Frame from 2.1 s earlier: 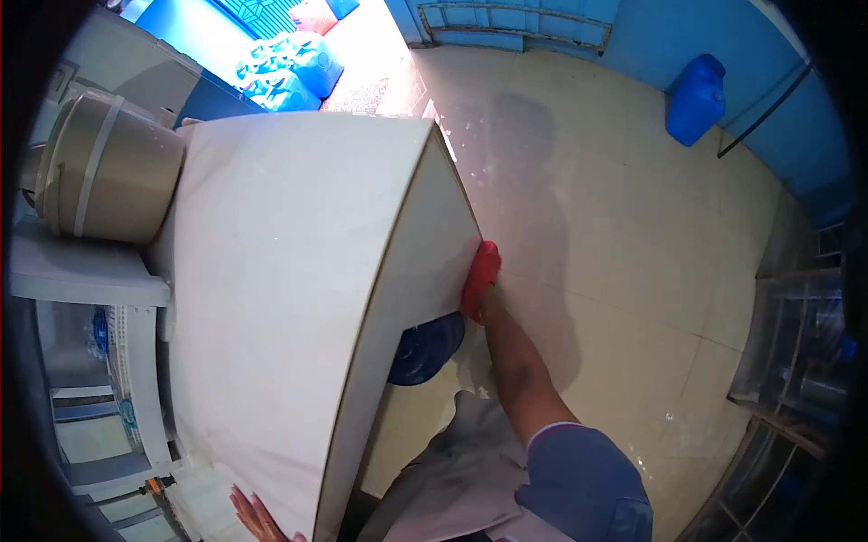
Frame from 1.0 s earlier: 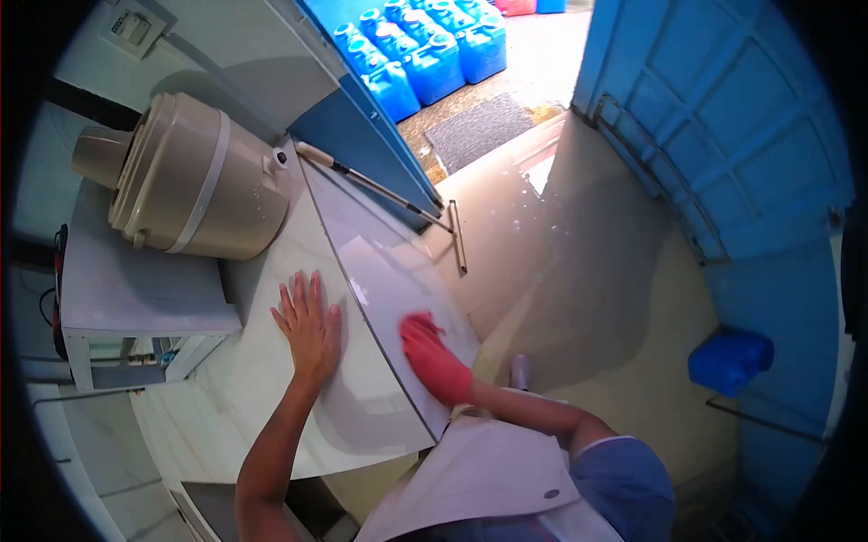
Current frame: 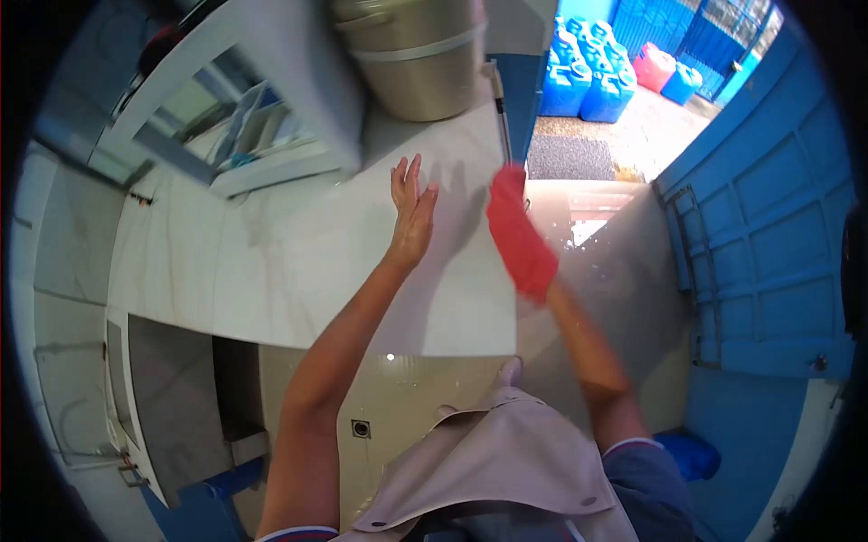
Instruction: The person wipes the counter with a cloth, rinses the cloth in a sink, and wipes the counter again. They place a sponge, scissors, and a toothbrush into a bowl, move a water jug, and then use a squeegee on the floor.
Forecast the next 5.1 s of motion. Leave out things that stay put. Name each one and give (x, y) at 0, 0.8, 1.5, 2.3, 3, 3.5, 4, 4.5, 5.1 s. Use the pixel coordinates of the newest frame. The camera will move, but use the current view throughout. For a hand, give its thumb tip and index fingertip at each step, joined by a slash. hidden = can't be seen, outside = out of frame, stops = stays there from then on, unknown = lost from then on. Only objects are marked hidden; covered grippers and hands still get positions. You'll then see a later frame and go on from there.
red cloth: (519, 236) (367, 285) (471, 226) (478, 209) (486, 186) (485, 197) (474, 201) (400, 225) (357, 250)
round translucent blue water jug: hidden (396, 330) (406, 321) (393, 333) (380, 330) (381, 350) (389, 381) (398, 417) (405, 424)
left hand: (439, 195)/(421, 162) (364, 334)/(359, 321) (406, 292)/(399, 281) (393, 323)/(386, 319) (377, 337)/(370, 333) (383, 358)/(378, 360) (390, 376)/(398, 380) (394, 417)/(398, 420) (408, 429)/(408, 432)
right hand: (501, 213)/(504, 191) (343, 263)/(329, 255) (441, 223)/(438, 194) (479, 211)/(476, 188) (509, 201)/(505, 180) (494, 201)/(490, 184) (474, 202)/(469, 186) (405, 233)/(400, 218) (334, 250)/(326, 240)

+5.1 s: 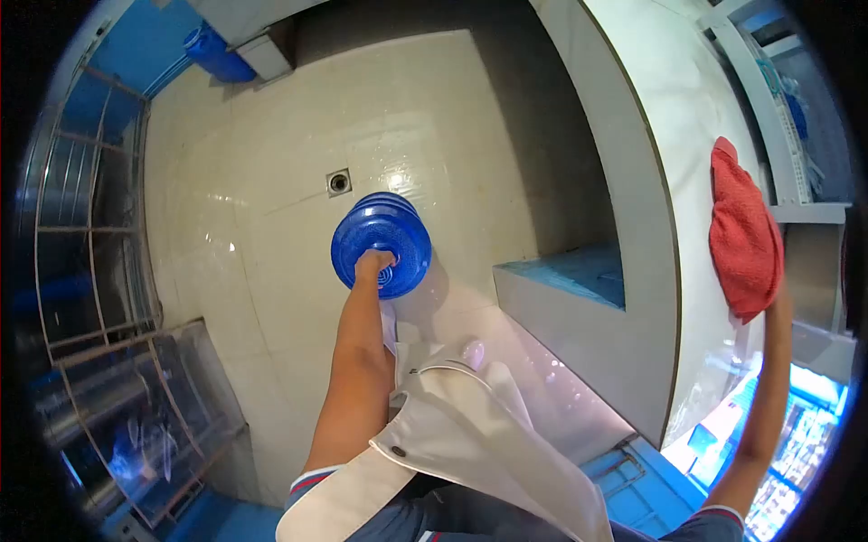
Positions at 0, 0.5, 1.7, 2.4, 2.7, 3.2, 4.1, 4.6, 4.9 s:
round translucent blue water jug: (381, 245) (364, 282) (337, 408) (363, 452) (371, 468) (401, 499) (478, 532) (504, 520) (521, 513)
left hand: (395, 263)/(385, 261) (373, 277)/(376, 282) (368, 398)/(374, 391) (395, 429)/(399, 424) (398, 455)/(396, 445) (412, 478)/(419, 468) (477, 513)/(473, 503) (523, 495)/(524, 486) (549, 476)/(550, 467)
right hand: (759, 214)/(754, 194) (792, 218)/(790, 195) (318, 399)/(318, 378) (361, 463)/(348, 448) (348, 449)/(343, 435) (385, 501)/(376, 491) (473, 530)/(461, 524) (495, 525)/(485, 518) (540, 525)/(530, 520)

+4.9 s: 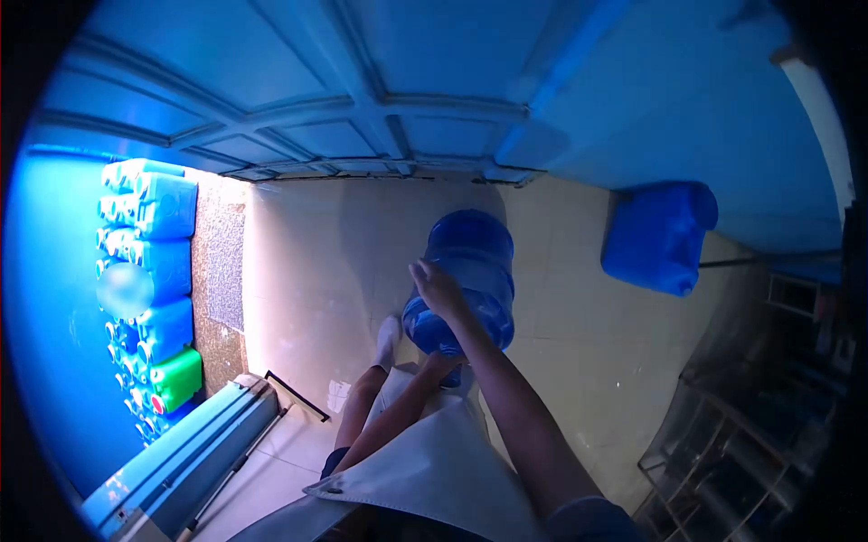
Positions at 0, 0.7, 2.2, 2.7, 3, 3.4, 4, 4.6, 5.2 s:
round translucent blue water jug: (462, 285) (382, 268) (273, 239) (258, 231) (254, 220) (258, 226) stops
long-handled floor squeegee: (247, 457) (247, 457) (247, 457) (247, 457) (247, 457) (241, 479) (280, 493) (446, 538) outside
left hand: (392, 313)/(387, 313) (362, 303)/(372, 305) (210, 259)/(213, 274) (192, 242)/(202, 252) (171, 284)/(179, 283) (178, 514)/(177, 512) outside unknown
right hand: (433, 269)/(450, 264) (370, 252)/(388, 237) (240, 272)/(220, 237) (210, 274)/(201, 234) (215, 270)/(207, 230) (201, 315)/(210, 308) (213, 509)/(226, 499) outside outside

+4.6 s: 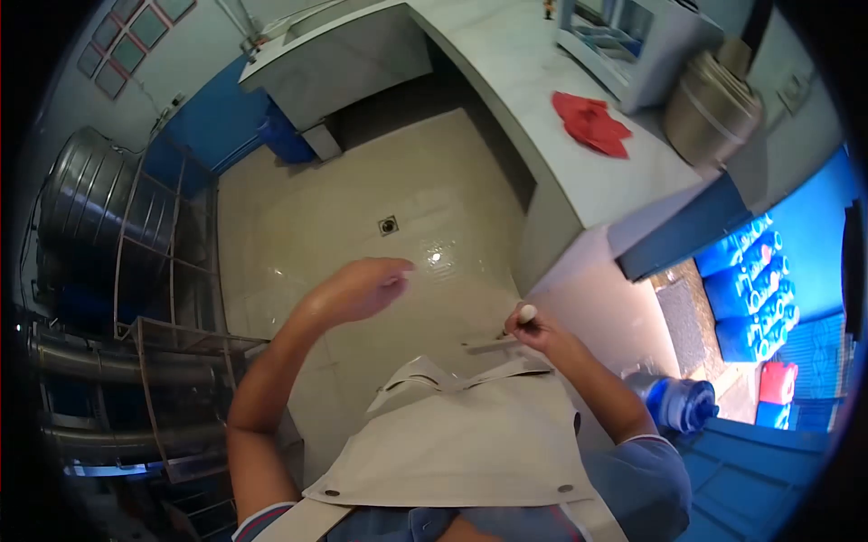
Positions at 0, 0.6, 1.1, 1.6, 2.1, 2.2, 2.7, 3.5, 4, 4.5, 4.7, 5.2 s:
long-handled floor squeegee: (509, 332) (400, 179) (370, 122) (373, 120) (395, 102) (392, 97) (431, 115) (442, 101) (450, 74) (475, 98) (473, 121) (474, 96)
left hand: (406, 284)/(412, 270) (247, 139)/(253, 137) (303, 39)/(306, 33) (335, 32)/(337, 21) (351, 20)/(353, 13) stops
right hand: (513, 305)/(514, 307) (402, 184)/(409, 184) (363, 118)/(367, 115) (365, 109)/(369, 110) (379, 89)/(384, 86) (384, 82)/(387, 80) (416, 108)/(422, 103) (432, 97)/(437, 92) (437, 70)/(442, 69) (460, 101)/(466, 99) (447, 122)/(458, 120) (457, 91)/(463, 91)

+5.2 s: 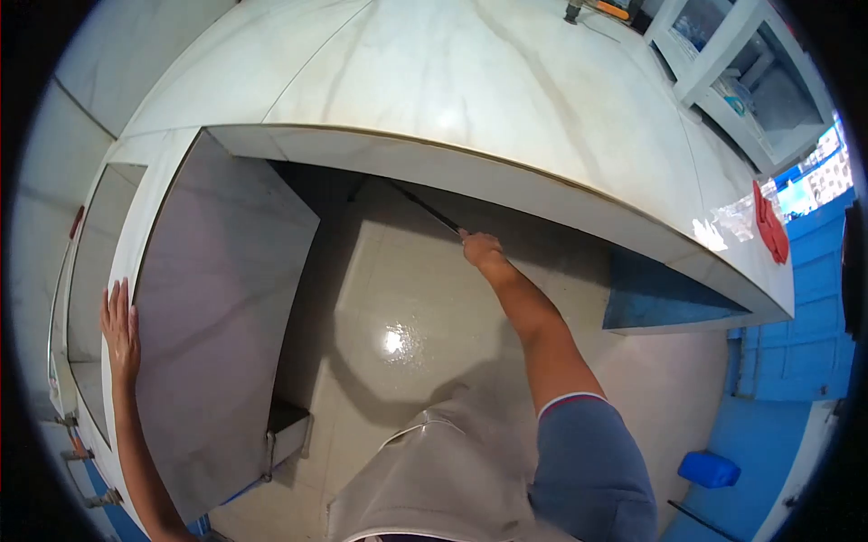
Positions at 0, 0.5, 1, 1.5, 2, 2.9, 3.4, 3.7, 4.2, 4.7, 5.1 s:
long-handled floor squeegee: (429, 210) (557, 285) (639, 309) (631, 310) (653, 286) (649, 346) (642, 402) (654, 364) (644, 294) (657, 386) (553, 266)
left hand: (133, 307)/(125, 281) (179, 311)/(162, 276) (627, 203)/(630, 162) (632, 196)/(627, 165) (631, 195)/(626, 161) unknown
right hand: (476, 244)/(470, 233) (575, 363)/(581, 341) (638, 362)/(641, 350) (620, 365)/(623, 354) (652, 307)/(649, 305) (635, 412)/(638, 399) (635, 478)/(638, 463) (651, 433)/(653, 422) (643, 323)/(644, 311) (679, 459)/(678, 443) (581, 317)/(574, 306)

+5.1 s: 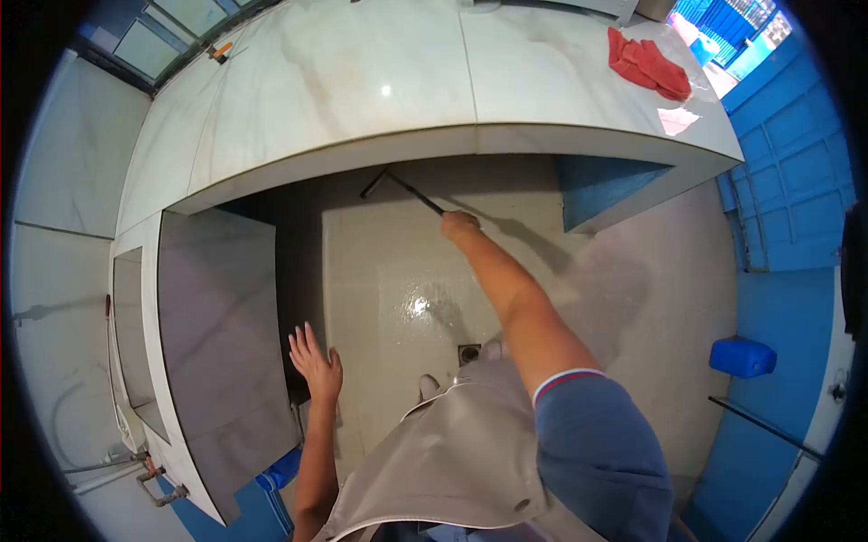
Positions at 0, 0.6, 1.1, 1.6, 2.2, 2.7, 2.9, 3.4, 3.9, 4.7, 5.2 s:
long-handled floor squeegee: (416, 194) (522, 339) (344, 294) (498, 392) (384, 402) (452, 495) (349, 510) (417, 526) outside (301, 533) outside
blue plastic jerrycan: (278, 472) (278, 472) (278, 472) (278, 472) (278, 472) (278, 472) (278, 472) (278, 472) (278, 472) (278, 477) (259, 514)
left hand: (332, 352)/(307, 325) (305, 446)/(282, 430) (306, 451)/(289, 434) (312, 454)/(298, 438) (313, 489)/(300, 476) (327, 528)/(314, 517) (320, 532)/(309, 521) (302, 541)/(298, 532) outside/(285, 540) (276, 477)/(268, 467) (259, 516)/(255, 510)
right hand: (458, 226)/(456, 219) (600, 407)/(597, 387) (395, 319)/(392, 309) (561, 457)/(559, 437) (442, 420)/(432, 405) (511, 523)/(500, 509) (408, 526)/(394, 513) outside outside outside outside

